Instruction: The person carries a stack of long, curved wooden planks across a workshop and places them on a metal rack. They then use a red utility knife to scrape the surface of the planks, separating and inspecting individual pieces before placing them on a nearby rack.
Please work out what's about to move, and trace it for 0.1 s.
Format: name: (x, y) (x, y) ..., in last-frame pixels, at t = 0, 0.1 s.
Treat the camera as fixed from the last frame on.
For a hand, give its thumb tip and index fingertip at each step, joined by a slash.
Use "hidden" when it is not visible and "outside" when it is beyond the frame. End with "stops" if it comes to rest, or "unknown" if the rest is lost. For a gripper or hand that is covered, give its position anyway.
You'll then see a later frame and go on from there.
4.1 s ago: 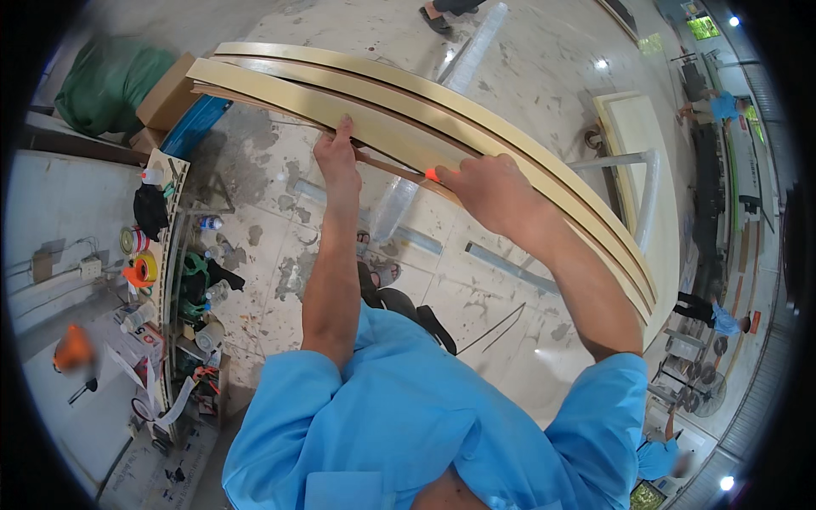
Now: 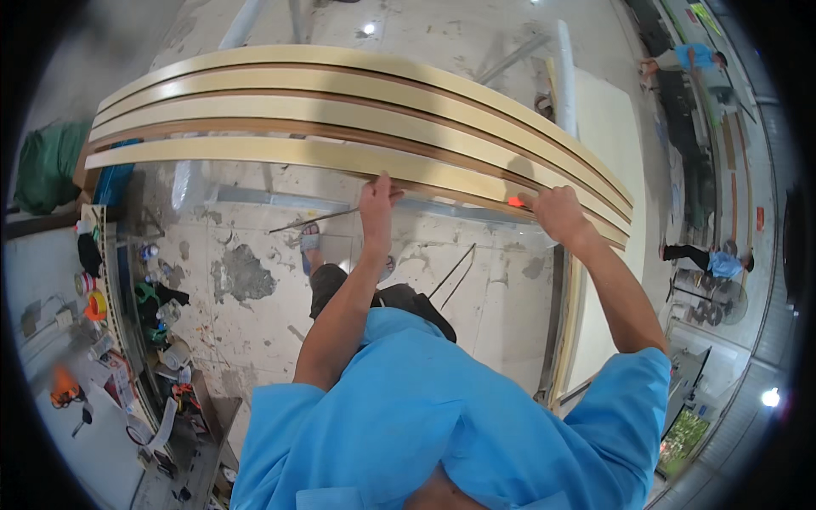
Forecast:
left hand: (371, 173)/(380, 179) (394, 175)/(403, 182)

